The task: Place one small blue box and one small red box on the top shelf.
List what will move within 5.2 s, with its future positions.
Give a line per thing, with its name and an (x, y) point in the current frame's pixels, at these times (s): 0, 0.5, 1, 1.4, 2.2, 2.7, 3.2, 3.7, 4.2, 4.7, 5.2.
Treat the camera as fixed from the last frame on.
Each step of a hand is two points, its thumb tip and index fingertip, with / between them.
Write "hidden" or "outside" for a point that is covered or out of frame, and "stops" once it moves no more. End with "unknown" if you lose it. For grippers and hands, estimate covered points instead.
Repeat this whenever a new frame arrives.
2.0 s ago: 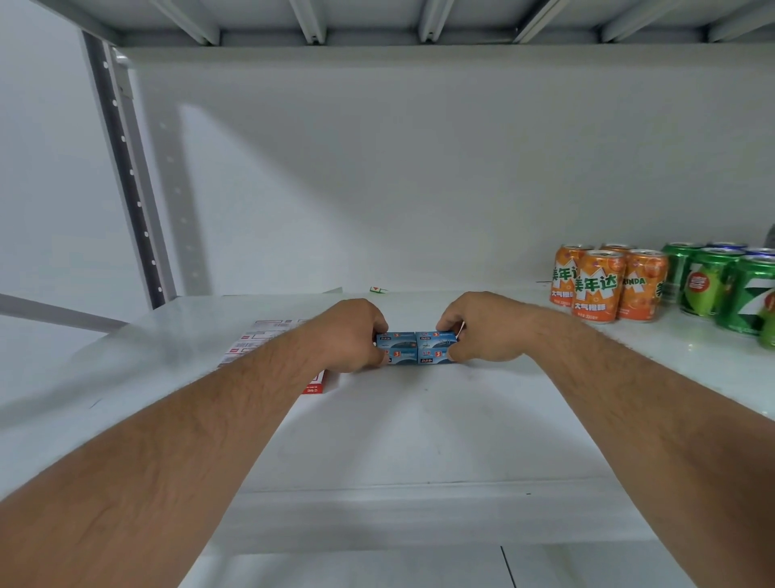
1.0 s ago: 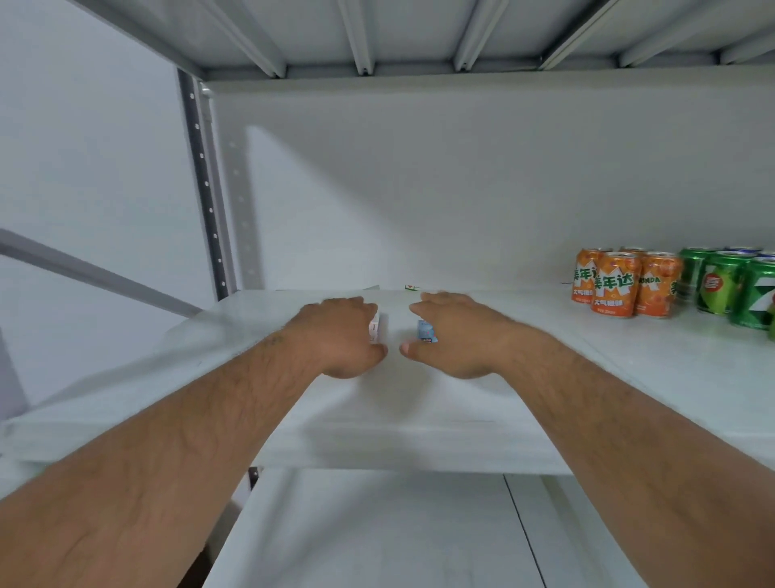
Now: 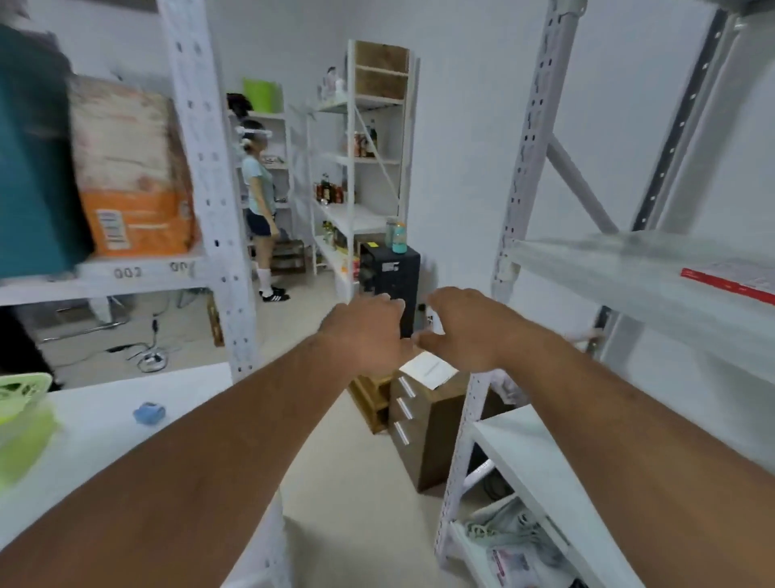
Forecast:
small blue box: (149, 413) (149, 413) (149, 413) (149, 413) (149, 413) (149, 413) (154, 412) (161, 417) (163, 415) (149, 416) (180, 445)
small red and white box: hidden (213, 418) (213, 418) (213, 418) (213, 418) (213, 418) (204, 421) (205, 423) (199, 418) (178, 419) (208, 457)
left hand: (417, 336)/(402, 304) (77, 546)/(84, 502) outside (33, 511)/(38, 477) (107, 431)/(114, 405) (131, 422)/(145, 392) (133, 414)/(151, 398) (142, 421)/(154, 399) (147, 418)/(153, 406) (125, 420)/(137, 404) (152, 452)/(164, 438)
right hand: (412, 332)/(422, 301) (81, 522)/(118, 472) (25, 570)/(76, 521) (113, 486)/(147, 462) (178, 436)/(207, 418) (204, 426)/(220, 406) (200, 426)/(212, 410) (201, 424)/(211, 411) (193, 419)/(206, 407) (166, 423)/(183, 410) (190, 464)/(205, 454)

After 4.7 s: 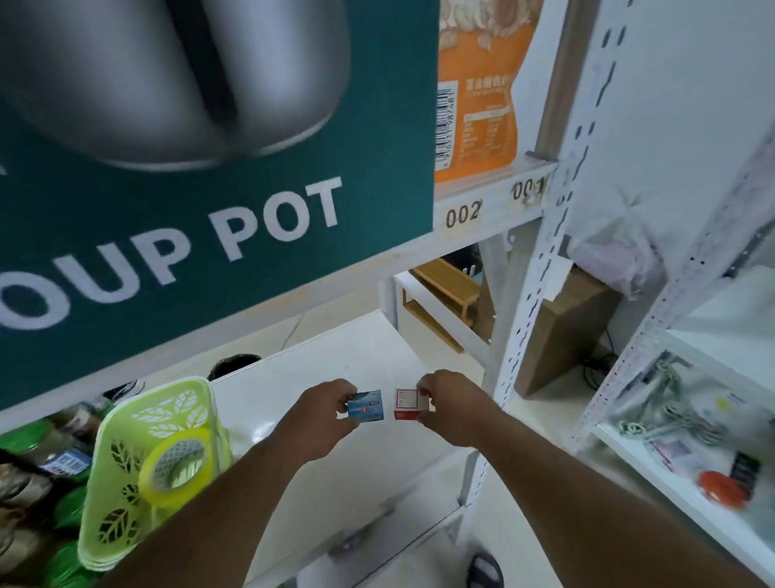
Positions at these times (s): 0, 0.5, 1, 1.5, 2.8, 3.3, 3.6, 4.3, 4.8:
small blue box: (364, 406) (470, 443) outside outside outside outside outside outside outside
small red and white box: (409, 404) (536, 454) outside hidden outside outside outside outside outside
left hand: (355, 420)/(356, 398) (461, 463)/(469, 442) outside outside outside outside outside outside outside
right hand: (415, 415)/(415, 393) (542, 472)/(543, 453) outside unknown

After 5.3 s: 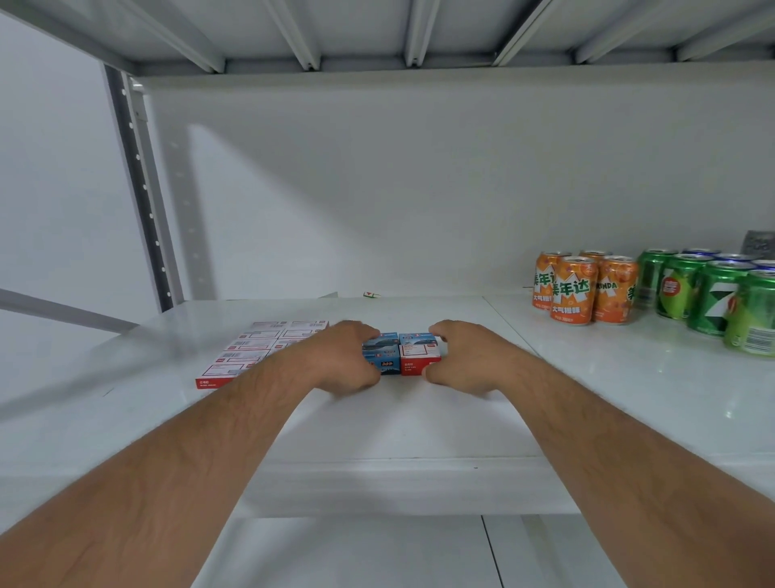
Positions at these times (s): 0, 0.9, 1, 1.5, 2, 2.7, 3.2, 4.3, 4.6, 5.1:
left hand: (375, 369)/(381, 334) (373, 380)/(364, 329) (365, 379)/(355, 331) (376, 372)/(366, 354) (380, 373)/(367, 348) (362, 386)/(361, 350) (385, 371)/(369, 348) (198, 388)/(191, 334) (198, 388)/(205, 343) (210, 380)/(223, 370)
right hand: (428, 370)/(428, 335) (427, 373)/(437, 332) (431, 374)/(438, 339) (427, 371)/(428, 351) (427, 370)/(427, 347) (421, 376)/(434, 354) (413, 374)/(425, 353) (283, 388)/(304, 348) (270, 386)/(294, 360) (295, 377)/(299, 380)

